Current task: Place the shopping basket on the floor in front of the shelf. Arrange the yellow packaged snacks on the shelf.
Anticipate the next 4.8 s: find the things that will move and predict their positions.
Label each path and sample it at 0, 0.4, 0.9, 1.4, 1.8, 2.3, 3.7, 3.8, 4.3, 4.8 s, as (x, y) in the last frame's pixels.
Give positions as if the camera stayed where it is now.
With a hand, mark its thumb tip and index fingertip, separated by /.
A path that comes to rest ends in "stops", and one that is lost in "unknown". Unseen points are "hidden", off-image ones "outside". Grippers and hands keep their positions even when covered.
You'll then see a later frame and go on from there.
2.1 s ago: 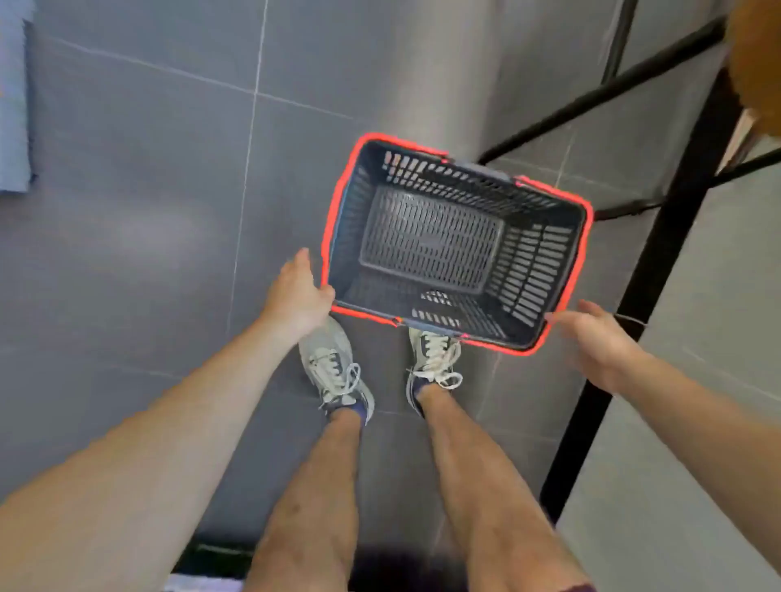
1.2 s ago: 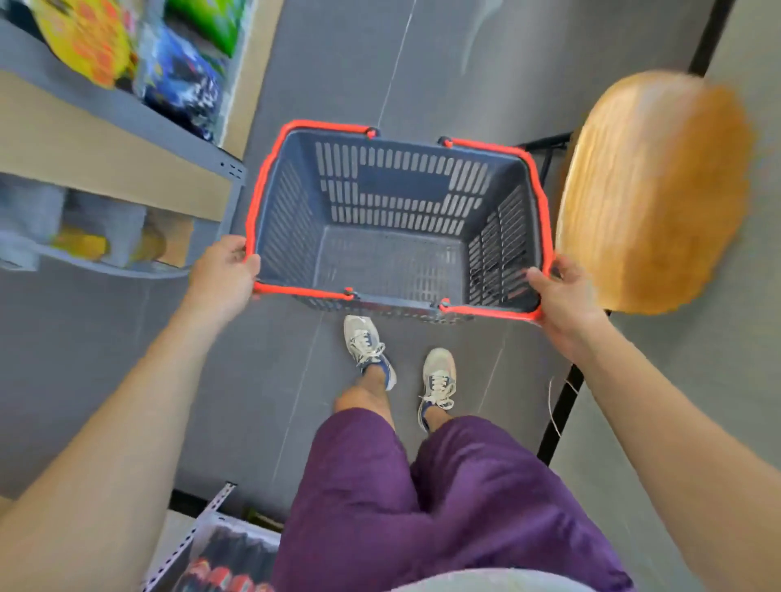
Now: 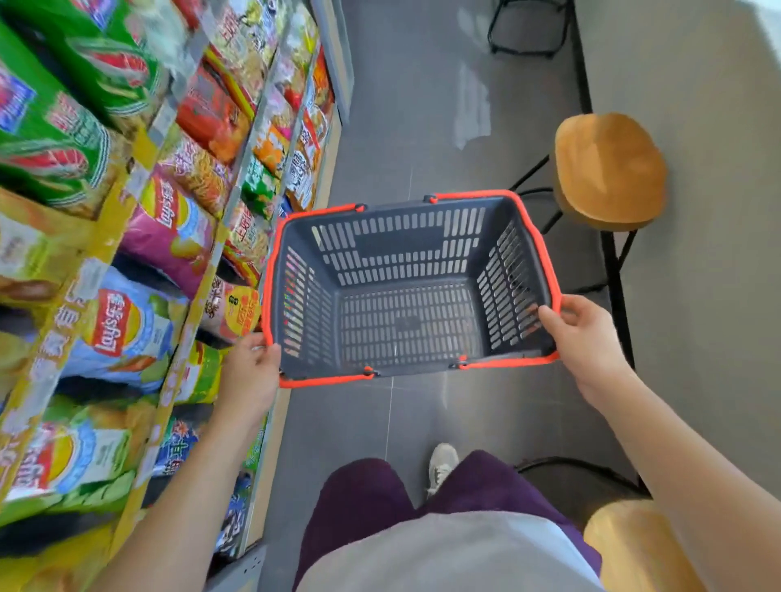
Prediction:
gray shopping basket with red handles: (408, 290) (394, 134) (420, 15) outside outside outside (355, 124) (354, 122) (347, 27) (347, 27)
left hand: (274, 346)/(286, 339) (284, 180)/(290, 171) (324, 46)/(326, 38) outside outside outside (377, 161)/(370, 170) (376, 157)/(368, 168) (344, 65)/(341, 59) outside
right hand: (543, 305)/(537, 300) (502, 141)/(503, 138) (511, 21)/(510, 20) outside outside outside (372, 101)/(368, 104) (372, 101)/(369, 102) (348, 10)/(342, 10) outside

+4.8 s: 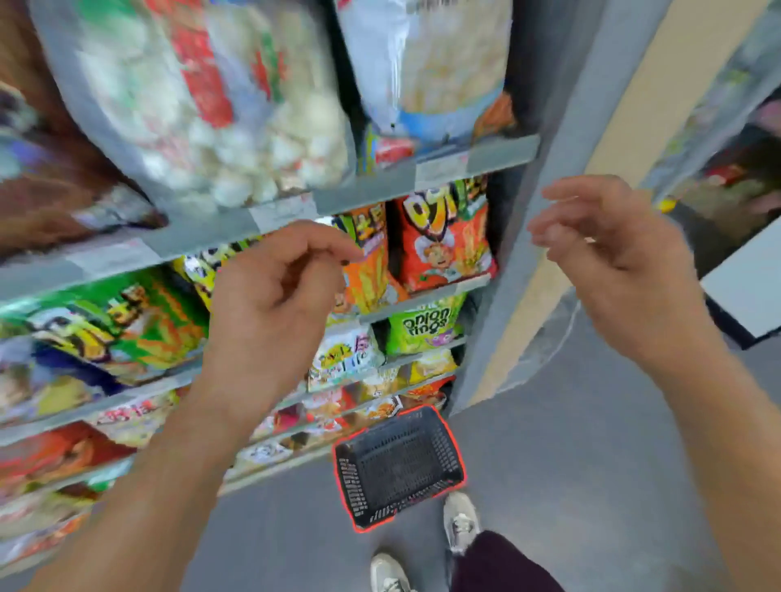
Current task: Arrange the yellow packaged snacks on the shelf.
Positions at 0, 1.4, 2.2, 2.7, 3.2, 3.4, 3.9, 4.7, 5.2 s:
left hand: (325, 264)/(368, 259) outside unknown
right hand: (551, 220)/(550, 185) outside unknown

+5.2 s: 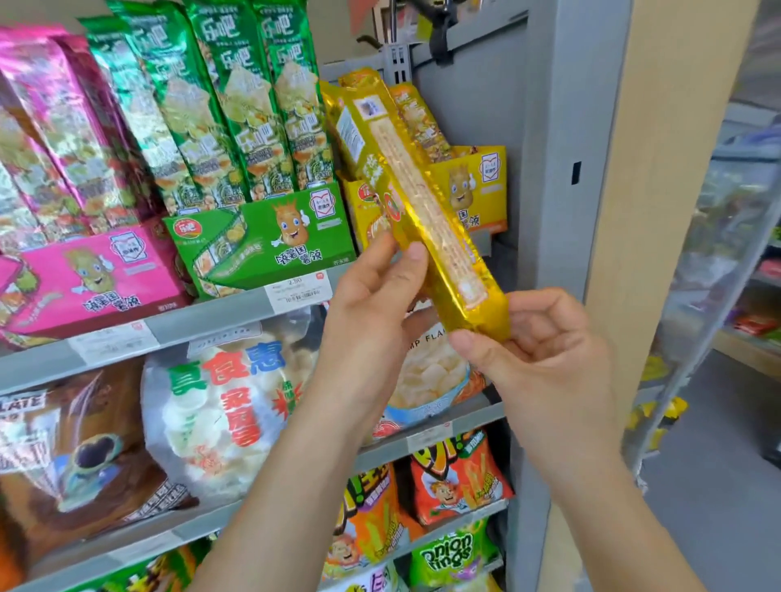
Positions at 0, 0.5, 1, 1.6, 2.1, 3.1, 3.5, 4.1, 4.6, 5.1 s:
long yellow snack packet: (417, 210) (359, 224) (369, 221) (440, 197) (474, 60) outside outside outside outside (429, 39)
long yellow snack packet: hidden hidden hidden hidden hidden hidden (430, 142) (459, 101) (411, 82) outside
left hand: (431, 249)/(443, 230) (405, 305)/(412, 262) (410, 214)/(408, 210) (373, 14)/(435, 19) (501, 53)/(485, 69) (418, 81)/(411, 86) (402, 70)/(394, 79) (479, 52)/outside (423, 82)/outside outside
right hand: (452, 338)/(487, 304) (446, 350)/(460, 341) (419, 385)/(463, 330) (433, 326)/(469, 243) (465, 148)/(482, 142) (449, 78)/(465, 48) outside (576, 64)/outside outside (423, 103)/(446, 45)

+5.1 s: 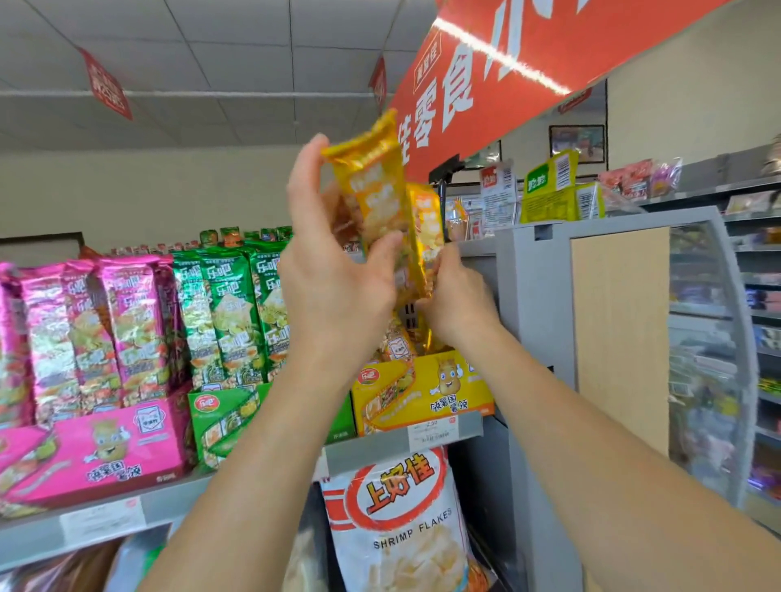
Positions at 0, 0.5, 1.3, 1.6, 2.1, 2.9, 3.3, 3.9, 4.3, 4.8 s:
long yellow snack packet: (426, 256) hidden hidden hidden hidden hidden hidden hidden (418, 355) (418, 355)
long yellow snack packet: (381, 220) (351, 232) (387, 276) (401, 346) (408, 365) (391, 389) (399, 376) (389, 360) (446, 358) (492, 380)
left hand: (399, 237)/(320, 143) (373, 242)/(315, 189) (367, 211)/(355, 202) (345, 212)/(380, 194) (378, 253)/(402, 261) (395, 342)/(393, 325) (406, 354)/(410, 326) (400, 371)/(398, 350) (467, 463)/(435, 368) (516, 558)/(481, 435)
right hand: (421, 298)/(439, 260) (432, 324)/(431, 316) (418, 386)/(420, 332) (437, 454)/(425, 398) (456, 456)/(422, 424) (444, 466)/(403, 462) (465, 468)/(433, 462) (437, 517)/(444, 477) (477, 497)/(476, 494) (459, 462)/(459, 433)

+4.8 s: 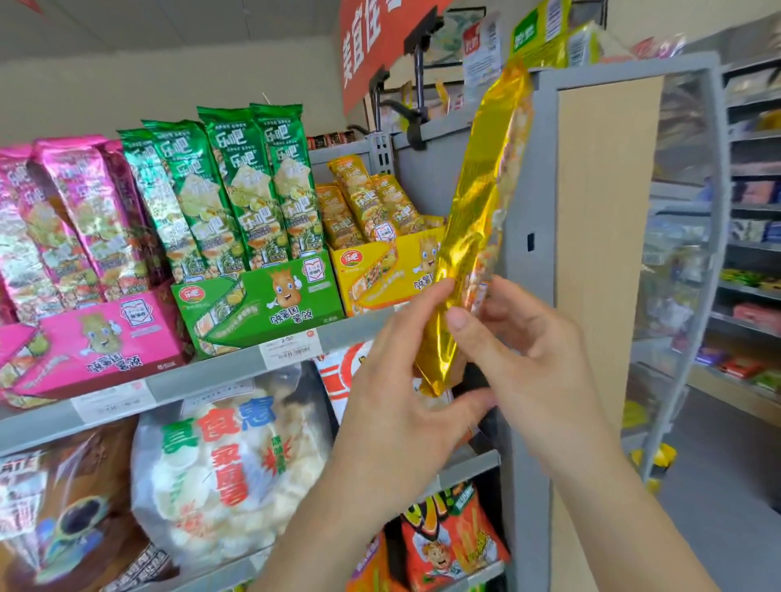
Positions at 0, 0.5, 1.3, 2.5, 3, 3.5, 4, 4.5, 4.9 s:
long yellow snack packet: (473, 232) (449, 229) (403, 321) (392, 97) (409, 143) (405, 208) (400, 215) (414, 187) (409, 187)
left hand: (495, 386)/(462, 284) (467, 377)/(448, 340) (360, 212)/(355, 191) (405, 77)/(375, 47) (411, 129)/(358, 13) (396, 166)/(377, 153) (406, 174)/(392, 179) (430, 183)/(419, 126) (427, 171)/(410, 104)
right hand: (443, 312)/(442, 286) (452, 331)/(444, 278) (442, 417)/(418, 362) (403, 236)/(431, 180) (399, 268)/(410, 225) (388, 260)/(406, 243) (389, 280)/(416, 256) (387, 271)/(400, 246) (389, 265)/(400, 242)

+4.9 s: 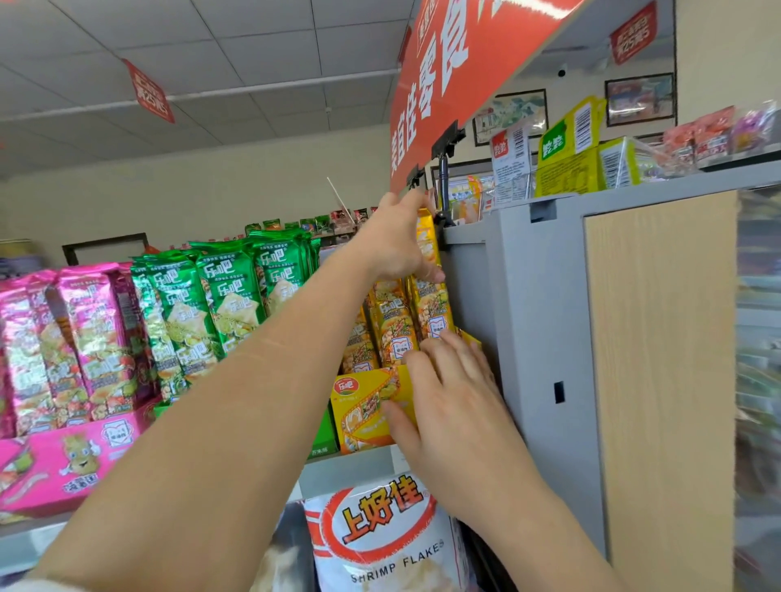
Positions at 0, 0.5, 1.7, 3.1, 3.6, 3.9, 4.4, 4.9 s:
long yellow snack packet: (430, 290) (428, 296) hidden (348, 330) stops
long yellow snack packet: (393, 322) (393, 322) (373, 195) outside outside outside outside (164, 564)
left hand: (447, 278)/(431, 208) (443, 279)/(412, 201) (405, 230)/(314, 142) (50, 482)/(67, 523) (110, 591)/(69, 499) outside/(159, 520) outside/(155, 550) outside
right hand: (385, 397)/(404, 365) (405, 404)/(407, 357) (397, 336)/(420, 273) outside outside outside outside outside

